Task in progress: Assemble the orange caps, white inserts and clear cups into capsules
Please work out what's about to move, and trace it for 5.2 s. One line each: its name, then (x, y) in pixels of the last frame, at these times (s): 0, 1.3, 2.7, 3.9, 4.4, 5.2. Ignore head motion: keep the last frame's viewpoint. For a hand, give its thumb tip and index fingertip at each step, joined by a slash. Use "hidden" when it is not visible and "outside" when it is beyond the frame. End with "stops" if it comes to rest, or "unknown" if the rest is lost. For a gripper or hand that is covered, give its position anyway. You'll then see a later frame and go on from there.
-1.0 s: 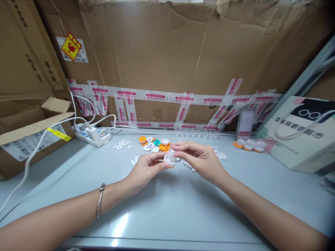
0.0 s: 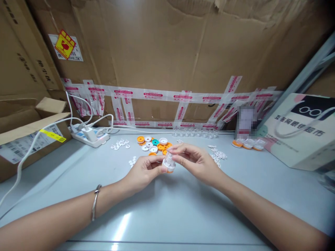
clear capsule with orange and white base: (169, 162) (165, 160) (189, 135) (232, 142) stops
small white ring piece: hidden hidden hidden hidden (133, 137) (165, 169)
left hand: (170, 169)/(175, 161) (167, 164)/(172, 161) (166, 170)/(162, 154) (128, 138)/(126, 139) (135, 138)/(134, 139) (167, 169)/(164, 170)
right hand: (173, 159)/(173, 158) (172, 153)/(172, 150) (186, 136)/(189, 132) (228, 142)/(235, 136) (216, 126)/(215, 121) (166, 173)/(164, 171)

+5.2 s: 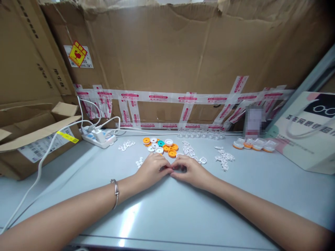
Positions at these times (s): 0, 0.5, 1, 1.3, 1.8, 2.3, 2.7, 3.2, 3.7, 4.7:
round white insert: (151, 149) (151, 149) (151, 149) (151, 149) (151, 149) (152, 149) (174, 166) (174, 169) (173, 169) (171, 169)
left hand: (174, 169)/(171, 171) (148, 141)/(148, 142) (134, 148)/(135, 150) (131, 153)/(133, 155) (133, 154)/(133, 155) (148, 148)/(148, 152) (166, 163)/(172, 169) (168, 166)/(172, 172) (169, 171)/(172, 175) (126, 160)/(126, 162)
right hand: (172, 174)/(171, 172) (176, 171)/(176, 171) (173, 172)/(173, 170) (180, 158)/(177, 160) (181, 156)/(179, 159) (181, 157)/(179, 160) (180, 156)/(178, 159) (176, 174)/(172, 167) (175, 174)/(174, 169) (173, 175)/(173, 169)

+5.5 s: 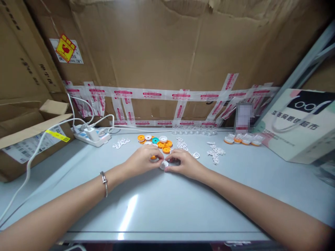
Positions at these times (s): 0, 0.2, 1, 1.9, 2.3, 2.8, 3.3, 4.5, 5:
left hand: (163, 161)/(162, 163) (164, 163)/(164, 164) (158, 166)/(164, 167) (158, 168)/(168, 166) (158, 168)/(169, 166) (156, 168)/(167, 167) (156, 168)/(167, 167) (155, 160)/(158, 162) (159, 166)/(162, 168)

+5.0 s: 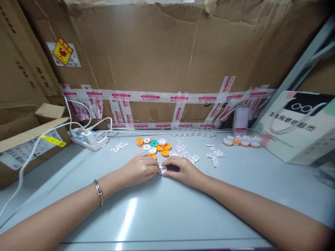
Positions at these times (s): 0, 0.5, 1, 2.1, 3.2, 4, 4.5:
left hand: (157, 170)/(160, 173) (153, 162)/(158, 163) (144, 170)/(147, 172) (164, 166)/(159, 162) (155, 173)/(160, 176) (154, 161)/(151, 156) (152, 160)/(152, 158)
right hand: (163, 174)/(162, 169) (163, 176)/(162, 169) (163, 180)/(162, 167) (169, 174)/(160, 170) (168, 170)/(165, 171) (165, 174)/(167, 164) (164, 176)/(161, 161)

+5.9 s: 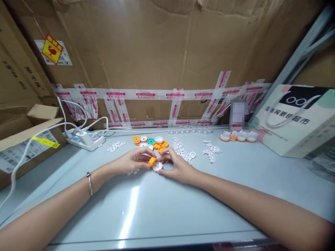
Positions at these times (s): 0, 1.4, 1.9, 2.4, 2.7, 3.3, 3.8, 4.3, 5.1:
round white insert: (158, 167) (158, 169) (158, 170) (159, 171) (161, 171) (159, 162) (160, 158) (164, 157) (160, 161)
orange cap: (152, 162) (157, 166) (158, 167) (159, 169) (160, 169) (159, 160) (159, 156) (162, 155) (157, 160)
left hand: (152, 167)/(156, 158) (154, 168)/(163, 166) (155, 168)/(164, 171) (156, 167)/(162, 173) (157, 170)/(162, 173) (156, 165)/(163, 160) (155, 162)/(163, 155) (157, 165)/(166, 155) (155, 164)/(162, 159)
right hand: (159, 172)/(161, 157) (158, 174)/(165, 157) (159, 175)/(164, 159) (160, 173)/(164, 160) (161, 173)/(164, 160) (159, 165)/(168, 154) (162, 158)/(157, 154) (167, 155)/(164, 153) (164, 158)/(159, 157)

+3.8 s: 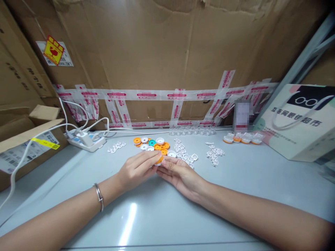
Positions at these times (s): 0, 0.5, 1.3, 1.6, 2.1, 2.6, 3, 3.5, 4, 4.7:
orange cap: (159, 160) (163, 159) (158, 165) (156, 164) (156, 167) (158, 162) (158, 164) (157, 164) (158, 161) (158, 159)
left hand: (155, 165)/(163, 159) (157, 169)/(166, 159) (155, 168)/(162, 163) (157, 171)/(160, 160) (155, 171)/(159, 168) (157, 167)/(162, 158) (157, 169)/(162, 161) (157, 170)/(162, 164) (156, 168)/(164, 157) (156, 164)/(162, 153)
right hand: (162, 162)/(157, 157) (167, 159)/(165, 156) (164, 162)/(159, 161) (163, 162)/(158, 163) (162, 164)/(158, 163) (165, 159)/(161, 159) (165, 162)/(161, 161) (165, 161)/(159, 160) (164, 159)/(159, 158) (165, 160)/(161, 157)

